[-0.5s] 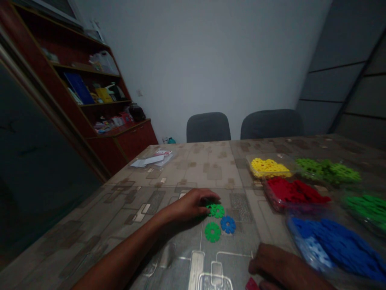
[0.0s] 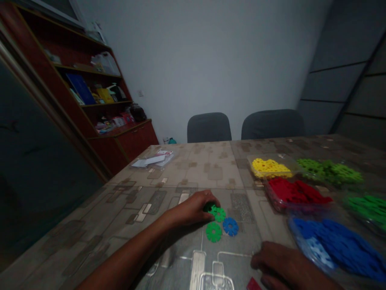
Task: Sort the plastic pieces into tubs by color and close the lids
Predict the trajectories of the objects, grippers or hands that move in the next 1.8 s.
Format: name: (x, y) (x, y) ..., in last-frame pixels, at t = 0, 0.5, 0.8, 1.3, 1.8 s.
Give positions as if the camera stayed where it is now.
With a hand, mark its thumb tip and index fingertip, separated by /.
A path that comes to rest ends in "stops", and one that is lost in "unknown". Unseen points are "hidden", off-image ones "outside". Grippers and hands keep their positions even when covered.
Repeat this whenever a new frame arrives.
green plastic snowflake disc: (220, 215) (225, 220) (225, 220) (223, 219) (208, 212)
green plastic snowflake disc: (213, 210) (207, 213) stops
left hand: (211, 220)/(220, 212) (195, 198)/(203, 194) (194, 210)/(203, 204) (194, 225)/(201, 210) (188, 217)/(195, 204)

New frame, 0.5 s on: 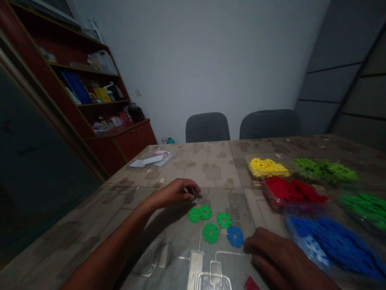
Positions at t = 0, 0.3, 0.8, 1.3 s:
green plastic snowflake disc: (224, 220) (224, 220) (222, 219) (207, 212)
left hand: (193, 197)/(202, 194) (193, 210)/(201, 204) (193, 225)/(200, 210) (187, 217)/(193, 204)

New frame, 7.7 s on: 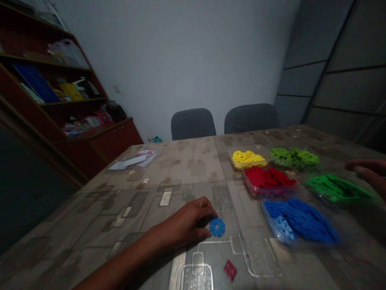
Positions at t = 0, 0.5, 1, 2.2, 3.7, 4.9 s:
blue plastic snowflake disc: (217, 227) (216, 228) (247, 205) hidden hidden hidden
left hand: (207, 236)/(220, 225) (215, 232)/(218, 230) (247, 209)/(249, 209) (202, 201)/(207, 203) (204, 202)/(209, 206) (204, 202)/(209, 207)

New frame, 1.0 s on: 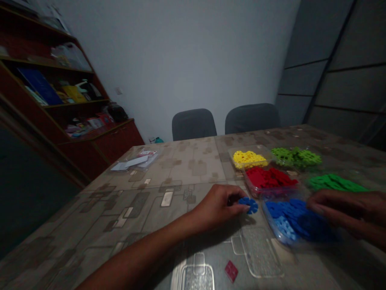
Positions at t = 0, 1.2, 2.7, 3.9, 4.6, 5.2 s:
left hand: (248, 209)/(250, 210) (204, 201)/(208, 204) (205, 202)/(210, 207) stops
right hand: (306, 206)/(306, 213) (249, 253)/(238, 254) (292, 149)/(292, 149) (284, 152)/(286, 153) (288, 151)/(289, 151) (291, 151)/(288, 149)

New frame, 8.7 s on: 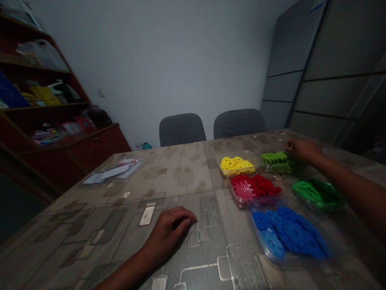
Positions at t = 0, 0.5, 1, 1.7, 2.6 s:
left hand: (190, 218)/(195, 224) (201, 207)/(208, 206) (231, 197)/(247, 191) (215, 183)/(220, 174) unknown
right hand: (281, 153)/(282, 151) (290, 155)/(290, 152) (288, 149)/(288, 152) (283, 153)/(283, 151) (274, 220)/(256, 213)

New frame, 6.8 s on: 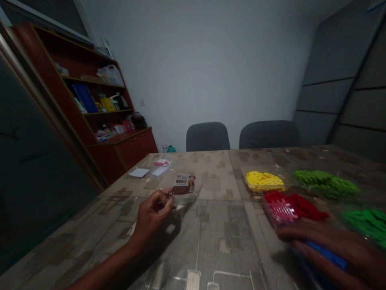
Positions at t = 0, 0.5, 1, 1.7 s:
clear plastic lid with label: (184, 188) (207, 206) (220, 192) (266, 169)
left hand: (173, 199)/(164, 210) (190, 217)/(178, 229) (205, 210)/(196, 216) (248, 174)/(248, 173)

